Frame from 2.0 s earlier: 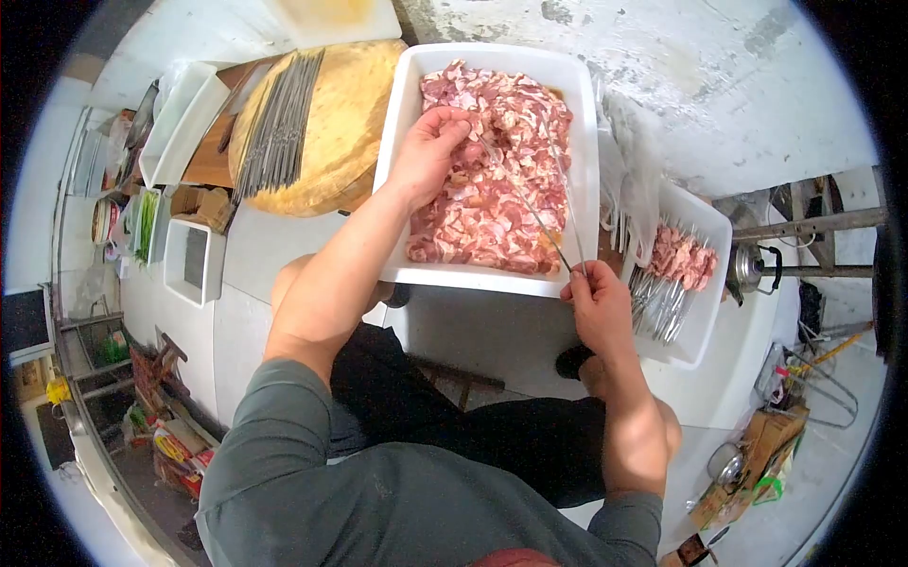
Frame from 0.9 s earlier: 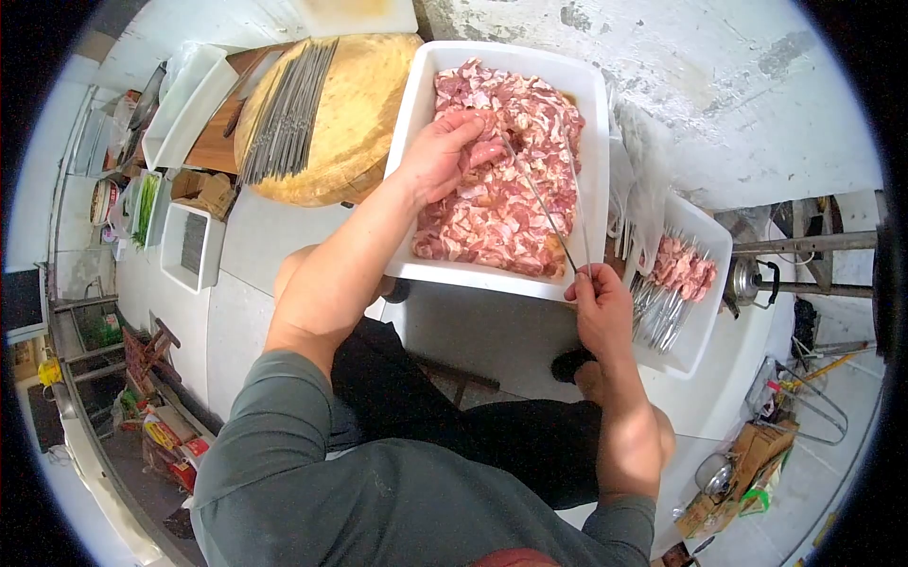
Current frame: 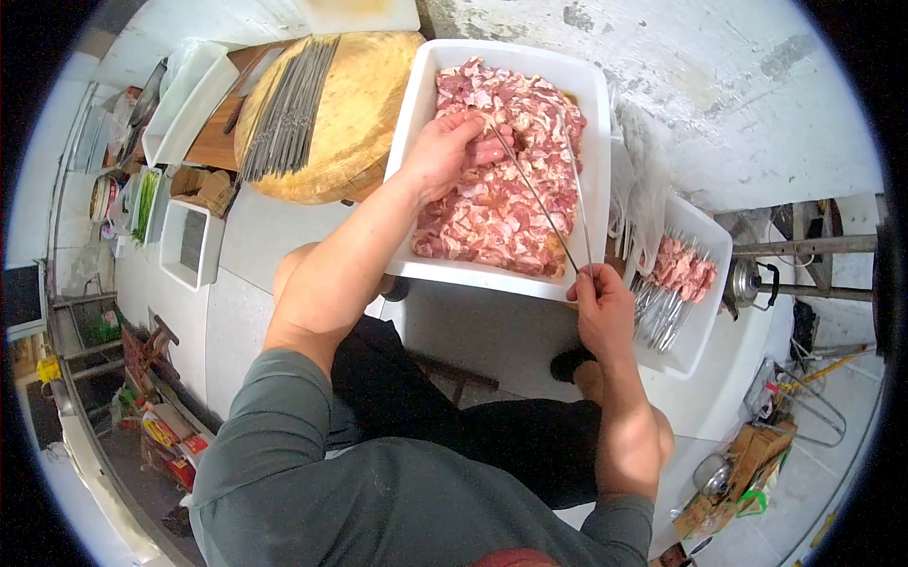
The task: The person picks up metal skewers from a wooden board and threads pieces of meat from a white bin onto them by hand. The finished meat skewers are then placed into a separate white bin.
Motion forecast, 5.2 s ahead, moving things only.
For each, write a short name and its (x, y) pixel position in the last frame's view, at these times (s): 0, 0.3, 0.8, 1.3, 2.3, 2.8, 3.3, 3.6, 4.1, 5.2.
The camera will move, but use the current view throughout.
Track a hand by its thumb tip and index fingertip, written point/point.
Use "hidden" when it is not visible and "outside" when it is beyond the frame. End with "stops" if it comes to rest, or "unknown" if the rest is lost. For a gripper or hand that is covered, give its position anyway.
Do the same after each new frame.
metal skewer: (535, 194) (535, 194) (537, 191) (537, 184) (525, 188) (525, 187) (530, 184) (547, 172) (564, 180) (528, 203)
metal skewer: (579, 194) (579, 194) (578, 188) (578, 179) (571, 185) (570, 182) (561, 169) (584, 155) (604, 168) (570, 192)
piece of raw meat: (482, 119) (483, 118) (486, 113) (489, 110) (477, 105) (480, 110) (511, 140) (532, 144) (551, 151) (517, 182)
left hand: (481, 119)/(492, 121) (474, 113)/(487, 117) (476, 111)/(490, 116) (479, 114)/(484, 116) (468, 102)/(481, 102) (472, 106)/(485, 112) (505, 135)/(516, 142) (494, 141)/(501, 148) (475, 195)/(476, 185) (472, 111)/(481, 112)
right hand: (583, 275)/(579, 277) (581, 275)/(578, 277) (580, 272)/(576, 274) (578, 265)/(574, 271) (573, 269)/(570, 276) (568, 265)/(566, 273) (559, 251)/(557, 257) (575, 245)/(573, 248) (595, 261)/(589, 264) (575, 278)/(573, 280)

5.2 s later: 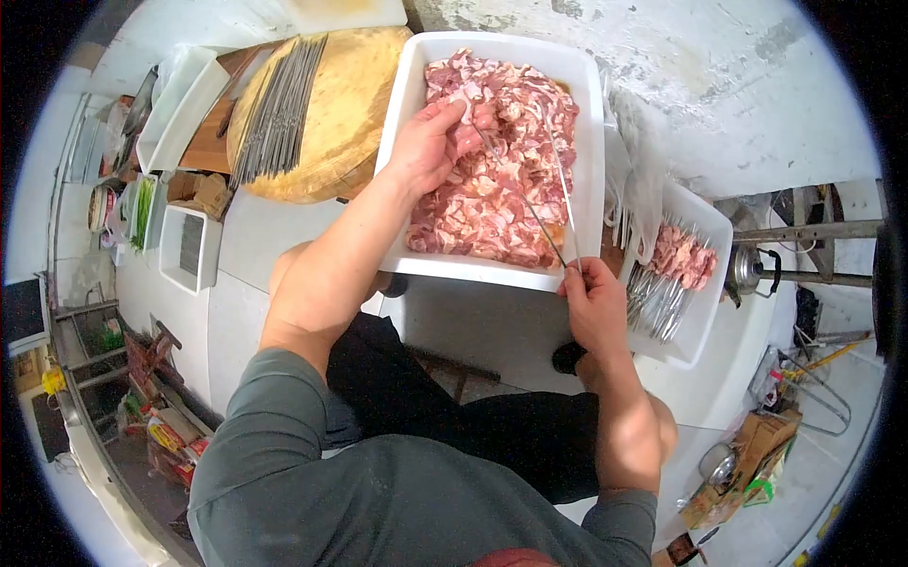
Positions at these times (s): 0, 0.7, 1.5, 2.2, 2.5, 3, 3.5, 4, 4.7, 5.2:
metal skewer: (521, 194) (521, 192) (521, 187) (523, 179) (523, 179) (516, 179) (517, 176) (513, 179) (515, 176) (521, 173)
metal skewer: (563, 181) (563, 180) (559, 174) (565, 169) (563, 170) (556, 169) (557, 165) (551, 164) (551, 157) (553, 147)
piece of raw meat: (508, 173) (509, 171) (509, 167) (511, 159) (511, 160) (504, 159) (504, 154) (498, 157) (501, 154) (512, 157)
pale fatty piece of raw meat: (465, 109) (473, 112) (473, 106) (472, 102) (471, 103) (471, 102) (478, 106) (468, 113) (471, 113) (493, 130)
left hand: (459, 103)/(469, 103) (466, 105)/(478, 109) (468, 105)/(482, 112) (461, 99)/(483, 103) (461, 98)/(477, 104) (465, 99)/(476, 105) (469, 102)/(490, 108) (457, 97)/(478, 103) (461, 100)/(481, 106) (484, 118)/(502, 122)
right hand: (570, 269)/(569, 271) (566, 266)/(566, 270) (561, 263)/(560, 267) (570, 258)/(568, 263) (570, 258)/(567, 264) (559, 257)/(557, 261) (558, 254)/(554, 257) (556, 254)/(552, 257) (557, 250)/(554, 254) (551, 238)/(550, 241)

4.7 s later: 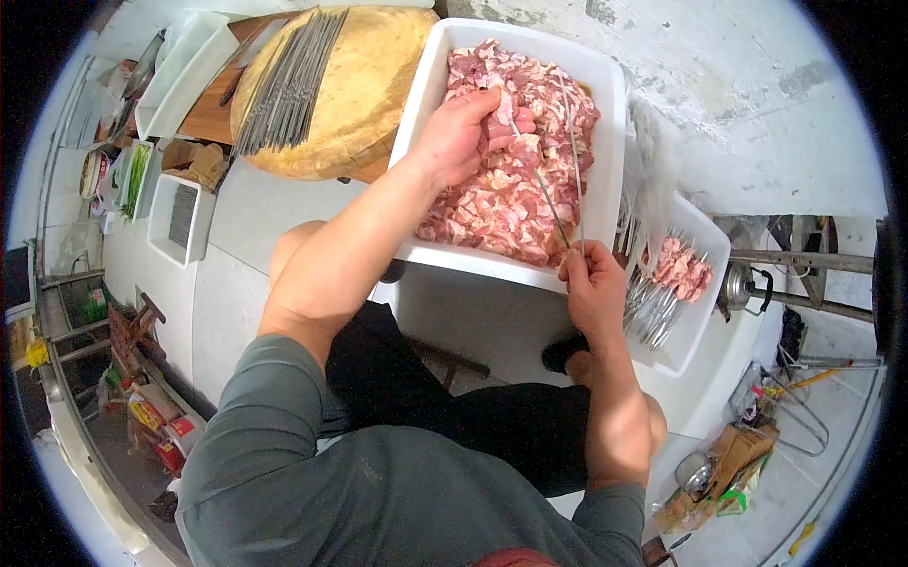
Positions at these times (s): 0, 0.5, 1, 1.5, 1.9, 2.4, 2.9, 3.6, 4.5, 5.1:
metal skewer: (538, 174) (545, 172) (548, 171) (576, 181) (581, 190) (558, 192) stops
metal skewer: (576, 160) (579, 150) (584, 150) (617, 161) (621, 167) (601, 178) stops
piece of raw meat: (526, 150) (537, 155) (541, 156) (568, 165) (574, 173) (555, 187) stops
pale fatty piece of raw meat: (504, 106) (524, 126) (526, 126) (553, 137) (559, 144) (538, 159) (540, 161) (544, 161) stops
piece of raw meat: hidden hidden hidden hidden (488, 162) (503, 128) (505, 122) (509, 119) (497, 120) (503, 106)
left hand: (496, 92)/(515, 101) (517, 113)/(534, 120) (514, 109)/(527, 121) (470, 194)/(463, 184) (493, 181)/(484, 174) (498, 113)/(510, 118) (504, 120)/(512, 124) (505, 115)/(511, 119) (507, 134)/(506, 108) (497, 111)/(507, 103)
right hand: (573, 252)/(568, 256) (568, 240)/(566, 243) (575, 236)/(571, 241) (605, 254)/(600, 255) (608, 262)/(604, 261) (599, 269)/(596, 269) (601, 268)/(598, 268) (603, 268)/(600, 269) stops

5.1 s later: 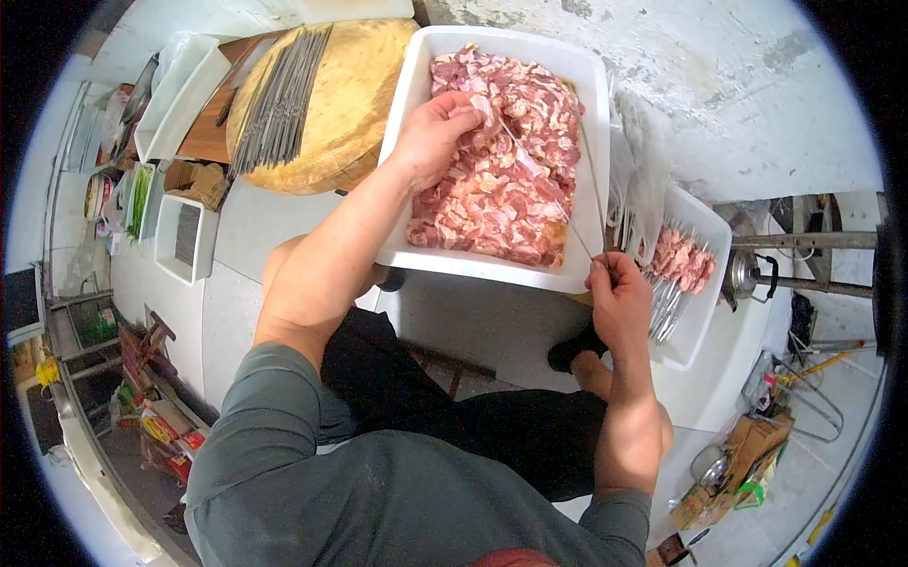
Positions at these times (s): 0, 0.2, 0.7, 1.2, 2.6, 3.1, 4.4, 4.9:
metal skewer: (542, 184) (538, 182) (539, 180) (538, 176) (529, 171) (525, 173) (532, 168) (532, 169)
piece of raw meat: (545, 187) (541, 186) (543, 184) (541, 180) (532, 176) (528, 178) (535, 173) (535, 175)
pale fatty piece of raw meat: (528, 162) (524, 162) (526, 159) (522, 153) (517, 151) (512, 152) (519, 147) (518, 147)
piece of raw meat: (481, 108) (480, 97) (480, 94) (481, 94) (459, 90) (456, 89) (456, 78) (455, 81)
left hand: (474, 113)/(485, 104) (470, 108)/(484, 104) (480, 112)/(481, 112) (489, 117)/(500, 108) (468, 96)/(476, 86) (459, 89)/(474, 91) (457, 83)/(470, 73) (459, 85)/(473, 82)
right hand: (597, 263)/(596, 263) (594, 263)/(594, 262) (597, 260)/(597, 258) (594, 257)/(594, 255) (581, 256)/(580, 256) (574, 258)/(576, 254) (580, 254)/(580, 253) (580, 254)/(580, 250)

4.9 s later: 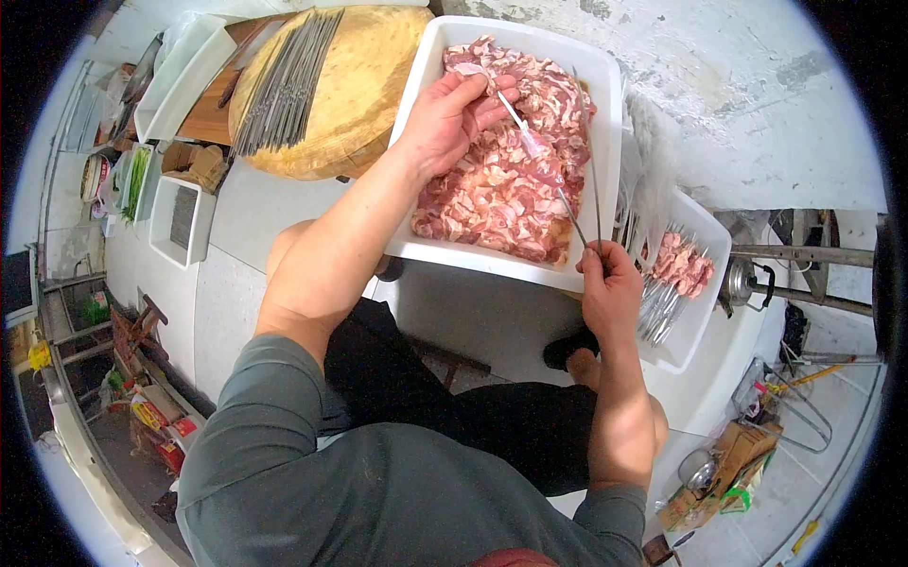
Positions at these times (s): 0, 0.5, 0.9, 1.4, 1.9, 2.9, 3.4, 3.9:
left hand: (478, 76)/(493, 74) (481, 79)/(493, 74) (478, 80)/(491, 75) (485, 84)/(495, 80) (489, 87)/(499, 85) (487, 83)/(505, 88) (485, 84)/(506, 91) (481, 78)/(499, 86)

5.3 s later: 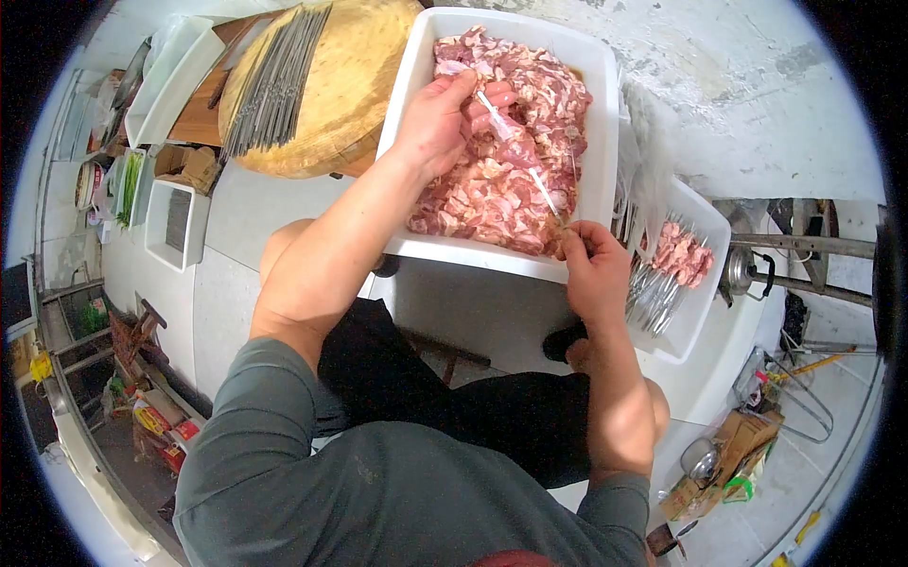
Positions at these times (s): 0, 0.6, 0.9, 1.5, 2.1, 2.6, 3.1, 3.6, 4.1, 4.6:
metal skewer: (521, 152) (522, 148) (527, 150) (523, 146) (517, 140) (515, 137) (512, 139) (518, 131) stops
metal skewer: (573, 140) (578, 138) (582, 139) (572, 130) (570, 122) (561, 121) (552, 113) stops
piece of raw meat: (522, 155) (525, 154) (528, 154) (522, 147) (521, 146) (517, 142) (512, 139) (514, 128) (520, 120) (515, 115)
pale fatty piece of raw meat: (505, 129) (508, 126) (512, 128) (504, 121) (500, 118) (494, 114) (489, 111) (498, 99) (504, 93) (500, 89)
piece of raw meat: (455, 69) (455, 60) (458, 60) (485, 92) (471, 79) (472, 87) (470, 87) (481, 77) (486, 70) (483, 65)
left hand: (468, 72)/(486, 77) (457, 58)/(483, 62) (466, 62)/(487, 70) (483, 76)/(508, 87) (450, 58)/(486, 65) (452, 63)/(490, 69) (452, 67)/(490, 73) (482, 83)/(512, 93) (520, 114)/(514, 126) (518, 112)/(513, 114)
right hand: (568, 233)/(567, 231) (575, 235)/(572, 233) (578, 235)/(578, 232) (569, 231)/(571, 224) (571, 225)/(569, 220) (562, 220)/(564, 213) (557, 219)/(556, 215) (563, 208)/(563, 198) (564, 214)/(569, 201) (559, 214)/(556, 207)

